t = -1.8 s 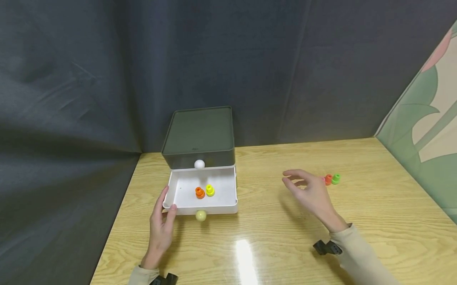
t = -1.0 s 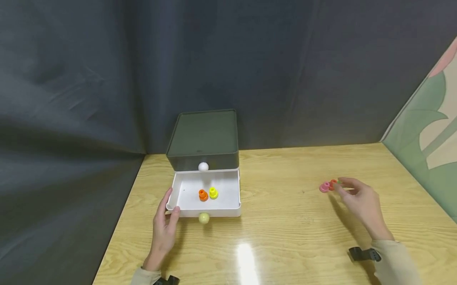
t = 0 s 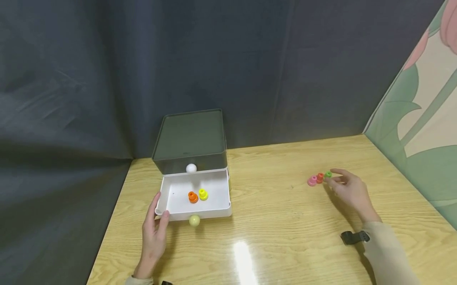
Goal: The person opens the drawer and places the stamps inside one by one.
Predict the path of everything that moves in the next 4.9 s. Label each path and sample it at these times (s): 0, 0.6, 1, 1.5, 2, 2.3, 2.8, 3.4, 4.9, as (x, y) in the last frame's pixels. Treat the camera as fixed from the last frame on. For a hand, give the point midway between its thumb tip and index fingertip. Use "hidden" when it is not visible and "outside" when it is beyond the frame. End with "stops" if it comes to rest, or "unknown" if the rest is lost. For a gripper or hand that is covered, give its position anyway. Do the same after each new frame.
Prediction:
green stamp: (328, 176) (328, 177) (331, 176) (326, 170) (299, 174) (284, 178) (252, 184) (222, 187) (214, 193)
right hand: (333, 174) (335, 175) (340, 173) (333, 168) (307, 172) (291, 175) (261, 183) (229, 186) (217, 193)

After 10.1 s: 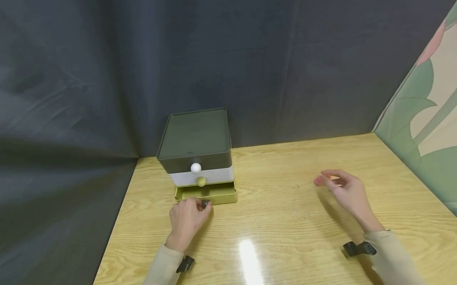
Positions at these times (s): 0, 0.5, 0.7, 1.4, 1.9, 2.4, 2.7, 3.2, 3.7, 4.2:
red stamp: (327, 177) (327, 177) (327, 176) (329, 172) (318, 169) (292, 174) (277, 178) (253, 184) (225, 192) (208, 198)
left hand: (211, 208) (211, 222) (212, 222) (209, 220) (181, 197) (179, 200) stops
right hand: (326, 176) (332, 174) (330, 175) (337, 170) (326, 166) (300, 172) (285, 176) (261, 182) (231, 190) (213, 197)

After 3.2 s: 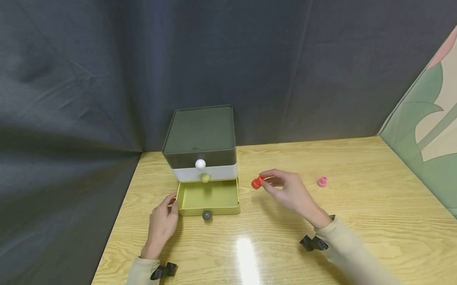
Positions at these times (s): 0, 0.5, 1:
red stamp: (257, 183) (229, 189) (211, 195)
right hand: (265, 181) (235, 188) (216, 194)

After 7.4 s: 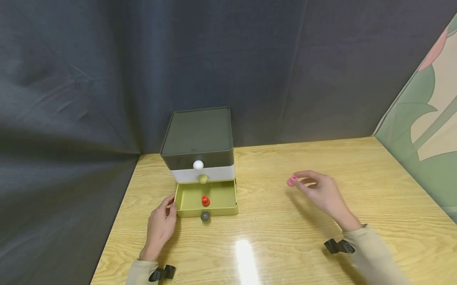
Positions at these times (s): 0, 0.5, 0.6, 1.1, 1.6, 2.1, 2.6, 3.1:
pink stamp: (292, 181) (274, 184) (269, 185) (248, 190) (228, 194) (217, 196) (215, 200) (214, 201)
right hand: (298, 179) (279, 183) (275, 184) (254, 189) (232, 194) (222, 196) (219, 200) (217, 202)

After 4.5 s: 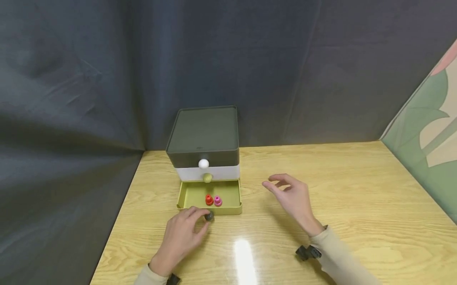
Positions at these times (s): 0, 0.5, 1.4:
left hand: (214, 218) (215, 217) (215, 200)
right hand: (272, 182) (304, 202) (310, 211)

